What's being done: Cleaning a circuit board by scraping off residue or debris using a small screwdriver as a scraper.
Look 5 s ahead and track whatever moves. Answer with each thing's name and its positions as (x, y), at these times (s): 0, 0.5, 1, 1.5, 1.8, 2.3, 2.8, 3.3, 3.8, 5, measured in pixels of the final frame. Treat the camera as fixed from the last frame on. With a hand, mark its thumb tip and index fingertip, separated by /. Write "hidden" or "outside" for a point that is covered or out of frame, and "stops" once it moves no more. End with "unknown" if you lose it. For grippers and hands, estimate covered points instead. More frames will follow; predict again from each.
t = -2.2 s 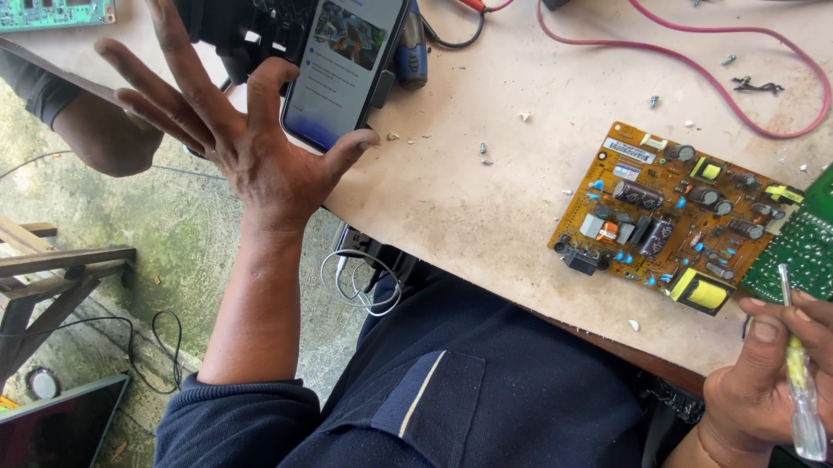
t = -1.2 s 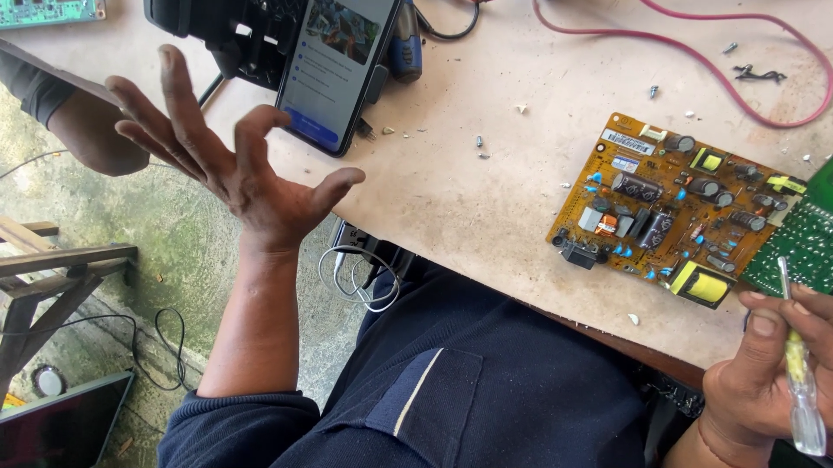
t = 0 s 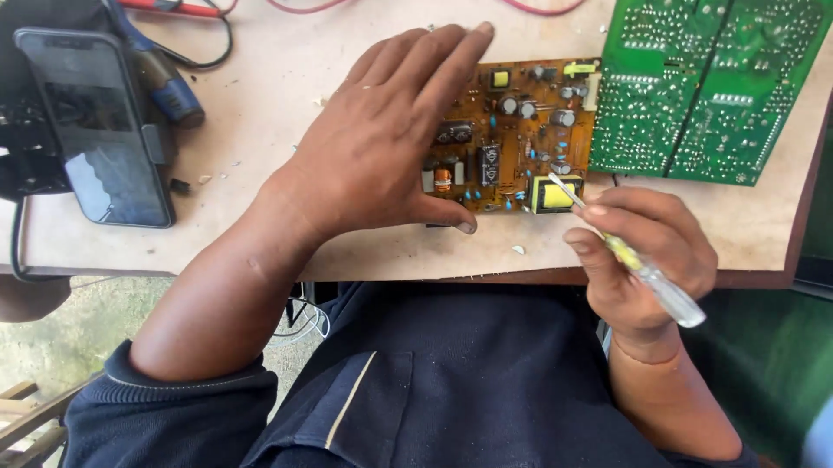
small clear-handled screwdriver: (630, 257) (589, 253) (588, 258) (557, 234) (560, 233) (566, 233) (557, 237) (548, 239) (539, 234) (544, 233)
left hand: (471, 238)/(485, 27) (483, 207)/(483, 30) (497, 205)/(490, 30) (499, 199)/(499, 44) (503, 199)/(502, 45) (503, 198)/(504, 45) (503, 202)/(503, 53) (503, 202)/(504, 52) (499, 197)/(500, 48) (500, 199)/(504, 55)
right hand: (577, 236)/(594, 213) (550, 215)/(552, 201) (552, 231)/(562, 213) (518, 200)/(523, 180) (523, 200)/(529, 183) (532, 201)/(530, 186) (524, 206)/(524, 191) (520, 209)/(519, 193) (510, 196)/(509, 183) (514, 200)/(514, 188)

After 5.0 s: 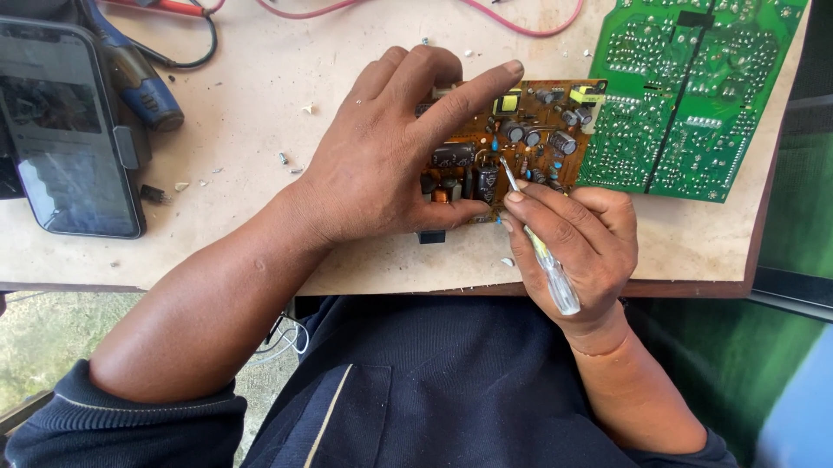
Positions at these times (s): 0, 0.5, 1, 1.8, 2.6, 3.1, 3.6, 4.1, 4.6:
small clear-handled screwdriver: (540, 243) (541, 244) (539, 244) (542, 248) (539, 243) (544, 256) (544, 246) (555, 248) (563, 257)
left hand: (498, 209)/(510, 70) (500, 209)/(510, 69) (502, 206)/(512, 73) (499, 209)/(514, 74) (501, 207)/(515, 75) (498, 210)/(510, 72) (494, 204)/(497, 65) (496, 199)/(497, 62) (498, 222)/(486, 48)
right hand: (511, 211)/(511, 200) (513, 215)/(512, 200) (511, 211)/(509, 198) (513, 217)/(514, 202) (511, 210)/(513, 195) (513, 225)/(512, 213) (512, 216)/(519, 204) (525, 227)/(534, 205) (530, 244)/(543, 213)

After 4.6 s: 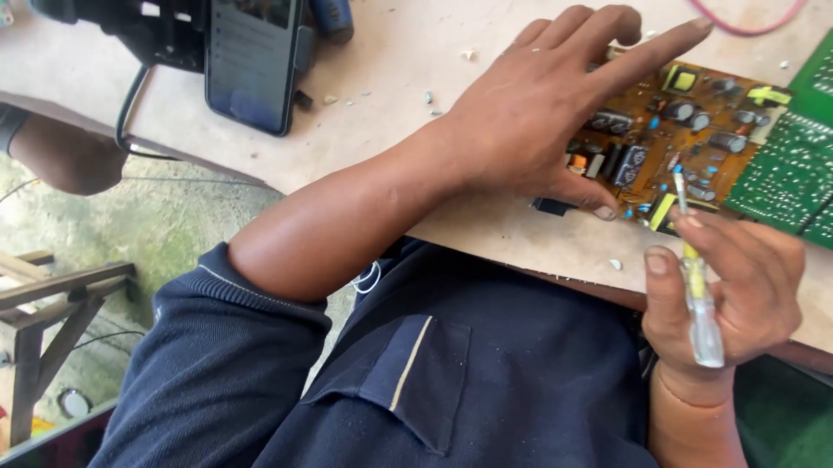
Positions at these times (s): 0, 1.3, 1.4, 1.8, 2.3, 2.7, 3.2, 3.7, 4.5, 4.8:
small clear-handled screwdriver: (694, 273) (685, 294) (679, 289) (727, 290) (731, 275) (717, 291) outside outside (745, 343) (652, 298)
orange-brown circuit board: (661, 139) (657, 133) (658, 133) (661, 135) (642, 134) stops
left hand: (612, 221)/(694, 25) (609, 199)/(669, 57) (616, 196)/(670, 61) (634, 195)/(666, 59) (595, 236)/(642, 61) (595, 224)/(665, 60) (584, 232)/(654, 66) (590, 224)/(657, 71) (608, 95)/(613, 29) (608, 115)/(607, 48)
right hand: (660, 249)/(682, 222) (658, 248)/(662, 244) (653, 244)/(654, 242) (674, 246)/(691, 237) (673, 228)/(694, 226) (663, 248)/(686, 244) outside outside (693, 304)/(693, 294) (622, 263)/(626, 256)

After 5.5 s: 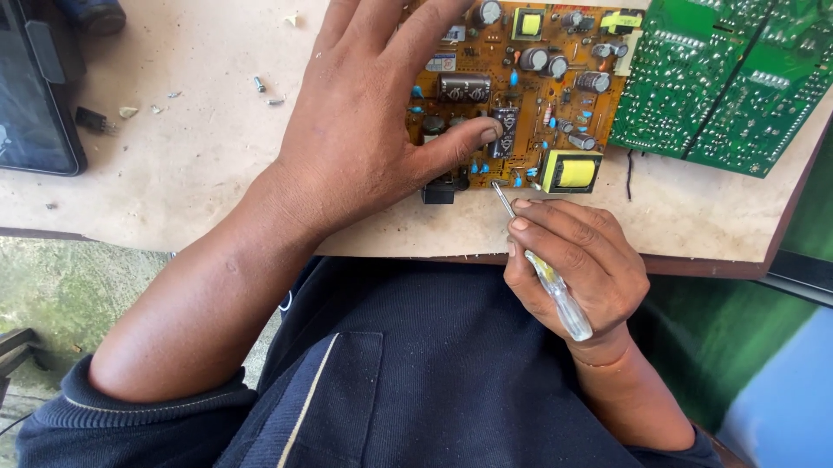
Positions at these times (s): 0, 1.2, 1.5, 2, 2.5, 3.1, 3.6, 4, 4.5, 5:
small clear-handled screwdriver: (543, 265) (570, 251) (579, 262) (654, 280) (695, 260) (653, 253) (639, 249) (642, 250) (655, 256) (655, 257)
left hand: (493, 123)/outside (484, 186)/outside (483, 186)/outside (511, 135)/outside (481, 87)/outside (575, 178)/(599, 140) stops
right hand: (516, 231)/(514, 227) (525, 215)/(526, 209) (542, 225)/(544, 216) (619, 241)/(630, 231) (656, 222)/(661, 204) (621, 208)/(628, 196) (616, 203)/(615, 195) (614, 207)/(626, 198) (623, 216)/(628, 205) (625, 211)/(624, 205)

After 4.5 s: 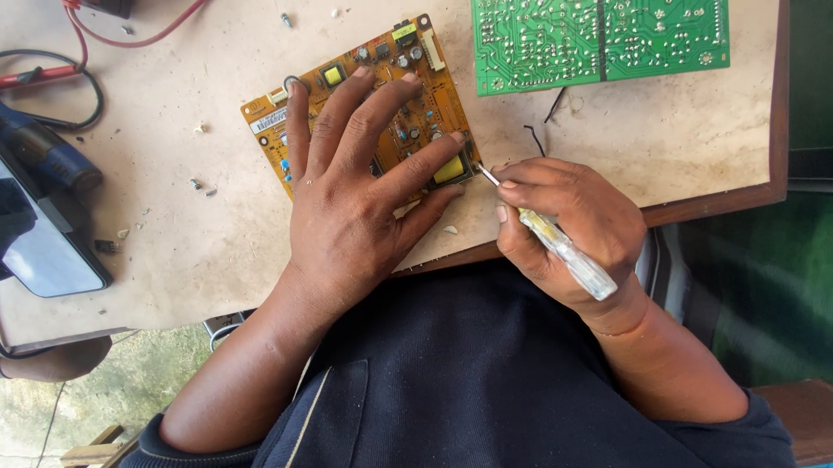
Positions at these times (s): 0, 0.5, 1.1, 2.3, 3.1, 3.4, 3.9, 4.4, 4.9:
small clear-handled screwdriver: (548, 231) (549, 232) (547, 220) (571, 223) (579, 256) (483, 284) (470, 276) (461, 283) (456, 288)
orange-brown circuit board: (361, 126) (359, 127) (360, 124) (359, 125) (314, 153) (313, 162) (318, 150) stops
left hand: (461, 176)/(461, 140) (460, 179)/(458, 139) (463, 175)/(460, 135) (468, 181)/(460, 128) (347, 239)/(377, 242) (349, 240)/(384, 225) (398, 248)/(368, 198) stops
right hand: (502, 201)/(506, 189) (501, 196)/(504, 190) (502, 188)/(504, 179) (519, 190)/(521, 183) (523, 235)/(531, 225) (432, 261)/(434, 256) (423, 251)/(424, 247) (421, 255)/(421, 256) (419, 263)/(417, 263)

